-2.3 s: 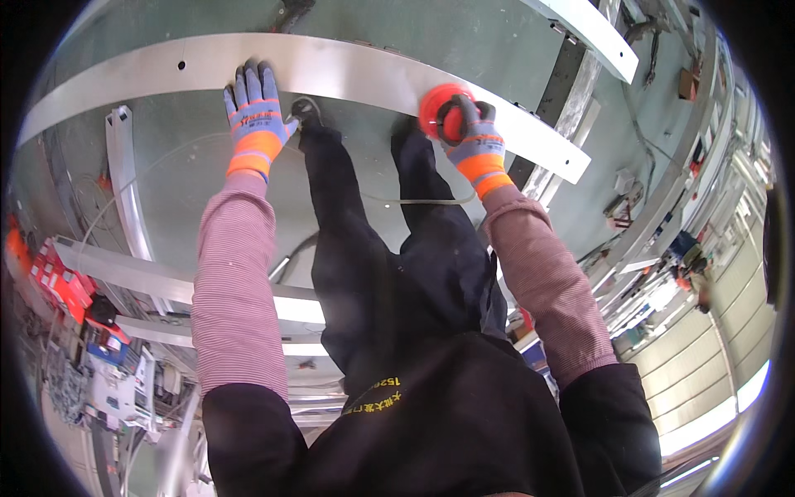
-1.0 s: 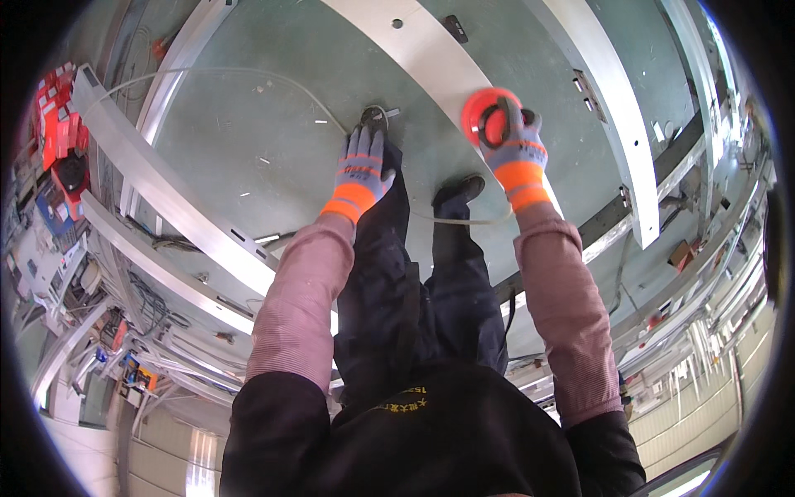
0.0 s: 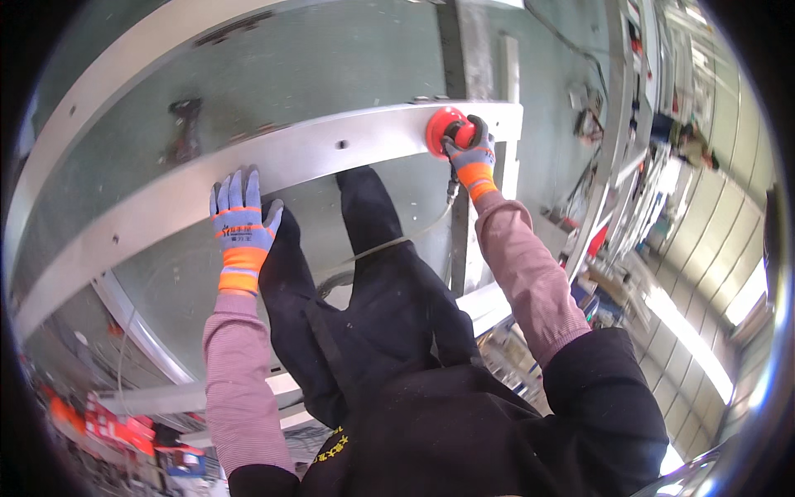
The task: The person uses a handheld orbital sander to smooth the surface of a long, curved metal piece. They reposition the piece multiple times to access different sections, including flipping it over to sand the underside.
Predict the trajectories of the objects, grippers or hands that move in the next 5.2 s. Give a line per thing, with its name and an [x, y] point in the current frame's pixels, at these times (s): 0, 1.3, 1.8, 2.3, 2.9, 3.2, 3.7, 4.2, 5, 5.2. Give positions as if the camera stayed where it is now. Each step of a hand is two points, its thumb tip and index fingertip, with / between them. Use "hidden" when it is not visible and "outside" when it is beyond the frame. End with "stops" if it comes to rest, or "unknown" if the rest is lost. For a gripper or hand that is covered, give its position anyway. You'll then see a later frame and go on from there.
red orbital sander: [451, 132] [509, 123] [526, 161] [515, 93] [518, 105] [516, 101] [517, 110] [516, 113] [527, 95] [533, 109]
long metal beam with holes: [211, 186] [238, 181] [243, 153] [247, 139] [262, 134] [258, 137] [260, 134] [252, 137] [269, 126] [291, 115]
left hand: [278, 204]/[253, 165] [370, 163]/[378, 117] [376, 140]/[381, 79] [385, 102]/[373, 63] [436, 116]/[435, 68] [434, 116]/[434, 67] [435, 116]/[434, 68] [434, 117]/[431, 68] [458, 124]/[456, 65] [484, 103]/[482, 63]
right hand: [444, 143]/[470, 116] [505, 130]/[520, 115] [519, 167]/[539, 154] [511, 108]/[525, 86] [512, 117]/[524, 97] [511, 117]/[522, 92] [511, 124]/[523, 99] [510, 125]/[523, 106] [527, 102]/[538, 87] [540, 107]/[536, 100]

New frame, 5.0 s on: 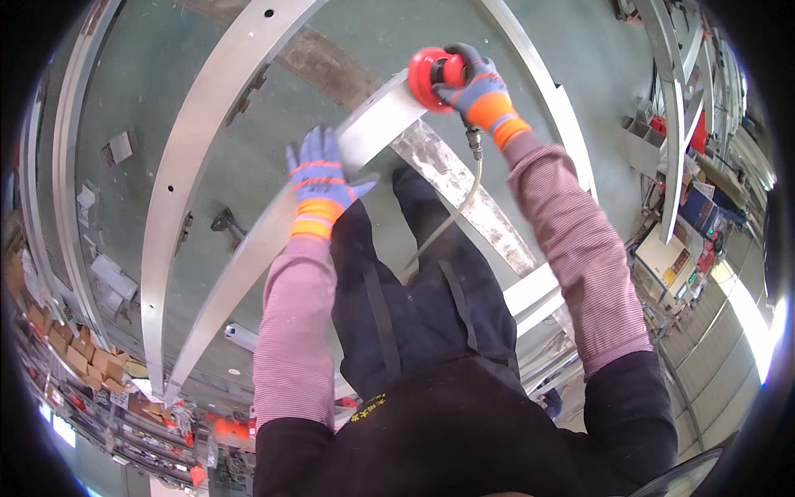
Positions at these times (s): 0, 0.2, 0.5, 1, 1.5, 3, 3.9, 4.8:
red orbital sander: [437, 77] [463, 84] [440, 88] [425, 93] [415, 81] [432, 94] [470, 118] [431, 97]
long metal beam with holes: [255, 255] [260, 246] [259, 242] [262, 247] [258, 254] [260, 244] [262, 220] [223, 270]
left hand: [370, 181]/[325, 128] [390, 130]/[354, 91] [370, 131]/[352, 98] [363, 144]/[346, 110] [362, 145]/[341, 111] [367, 134]/[351, 101] [323, 161]/[296, 116] [351, 135]/[314, 104]
right hand: [439, 91]/[450, 49] [464, 81]/[467, 60] [447, 84]/[431, 64] [430, 88]/[418, 75] [425, 81]/[409, 61] [439, 92]/[425, 78] [465, 128]/[487, 99] [422, 114]/[438, 81]

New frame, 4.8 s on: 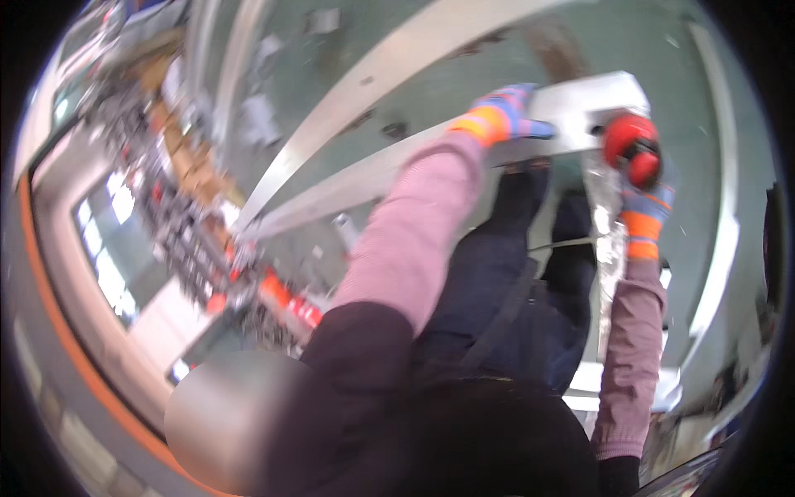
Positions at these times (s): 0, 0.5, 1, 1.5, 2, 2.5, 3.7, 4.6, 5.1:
red orbital sander: [632, 147] [654, 187] [595, 12] outside outside outside outside outside outside
long metal beam with holes: [366, 178] [409, 187] stops
long metal beam with hinges: [348, 97] [348, 97] [341, 104] [283, 100] [313, 78] [315, 78] [313, 78] [348, 34] [354, 34]
left hand: [547, 135]/[525, 85] [548, 179]/[530, 126] [424, 78]/[397, 37] [395, 27]/[406, 10] [382, 25]/[370, 14] [382, 30]/[366, 13] [381, 26]/[356, 9] outside [439, 7]/outside
right hand: [617, 157]/[644, 135] [643, 196]/[682, 179] [594, 16]/outside outside outside outside outside outside outside

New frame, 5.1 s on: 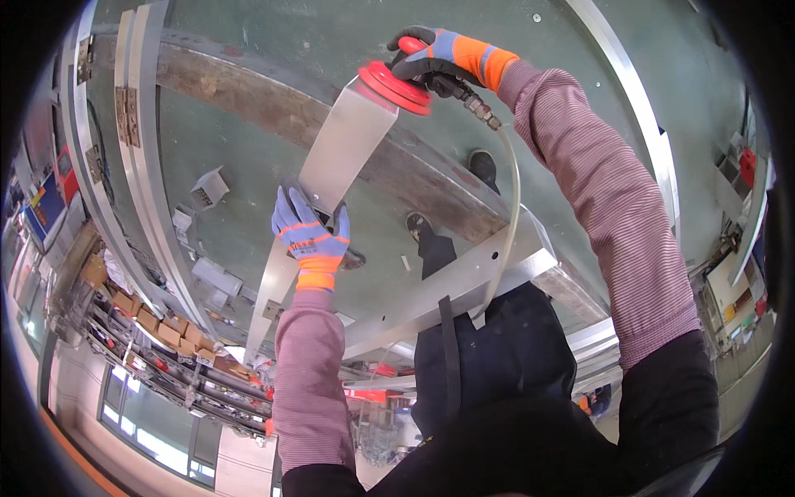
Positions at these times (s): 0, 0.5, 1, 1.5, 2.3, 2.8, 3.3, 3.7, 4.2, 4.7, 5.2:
red orbital sander: [400, 80] [388, 70] [433, 54] [453, 43] [496, 53] [426, 90] [342, 85] [320, 76] [335, 66] [337, 90] [293, 132]
long metal beam with hinges: [283, 258] [280, 265] [274, 273] [279, 268] [283, 255] [248, 296] [249, 266] stops
left hand: [339, 206]/[288, 184] [337, 207]/[285, 185] [350, 201]/[303, 172] [361, 189]/[313, 159] [357, 195]/[306, 166] [286, 227]/[255, 196] [261, 196]/[229, 189] stops
right hand: [393, 71]/[392, 50] [385, 68]/[380, 49] [426, 55]/[423, 50] [436, 41]/[430, 30] [499, 56]/[506, 33] [435, 102]/[461, 56] [349, 91]/[330, 35] [298, 68]/[272, 22] [297, 57]/[276, 17] [336, 92]/[311, 52] [305, 138]/[267, 96]

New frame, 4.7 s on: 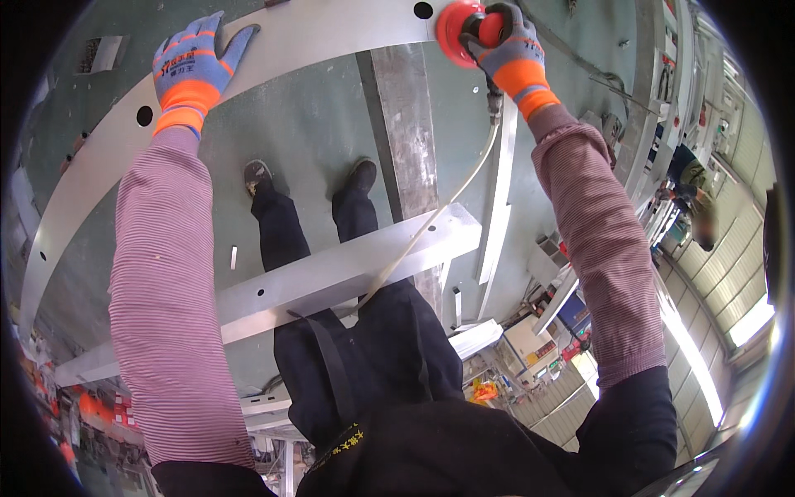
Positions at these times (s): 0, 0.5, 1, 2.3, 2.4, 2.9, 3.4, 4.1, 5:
red orbital sander: [468, 31] [411, 15] [413, 11] [407, 17] [403, 19] [383, 10] [406, 14] [416, 25] [345, 25]
left hand: [242, 35]/[214, 13] [247, 35]/[218, 15] [262, 35]/[226, 23] [61, 189]/[46, 201] [61, 190]/[46, 203] [62, 188]/[46, 201] stops
right hand: [471, 32]/[495, 7] [420, 28]/outside [415, 20]/outside [397, 21]/outside [394, 21]/outside [374, 19]/outside [391, 18]/outside [399, 26]/[441, 5] [332, 26]/outside

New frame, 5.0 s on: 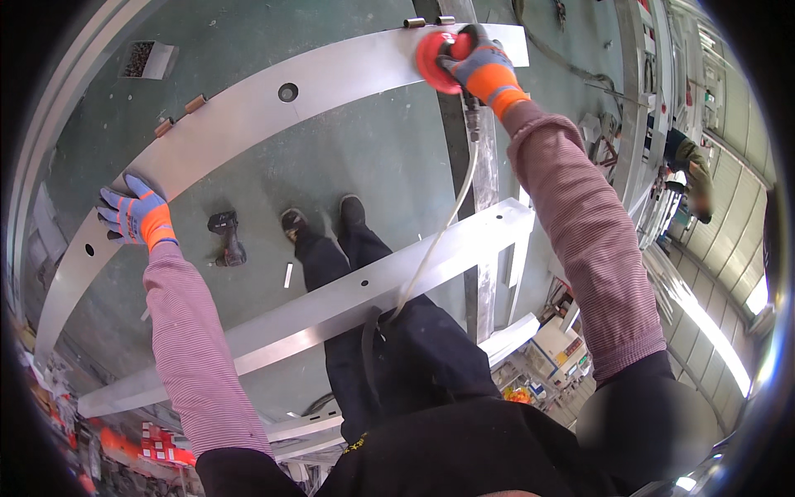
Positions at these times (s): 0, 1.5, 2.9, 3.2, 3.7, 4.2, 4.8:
red orbital sander: [445, 57] [303, 89] [106, 191] [105, 205] [72, 268] [53, 308] [48, 339]
left hand: [126, 174]/[98, 191] [148, 158]/[112, 172] [150, 358]/[141, 362] [153, 358]/[145, 359] [163, 361]/[152, 350] [101, 382]/[94, 381] [104, 381]/[100, 379]
right hand: [440, 57]/[462, 32] [300, 104]/[302, 58] [109, 200]/[89, 177] [108, 212]/[89, 188] [77, 272]/[58, 257] [57, 313]/[42, 299] [52, 343]/[41, 332]

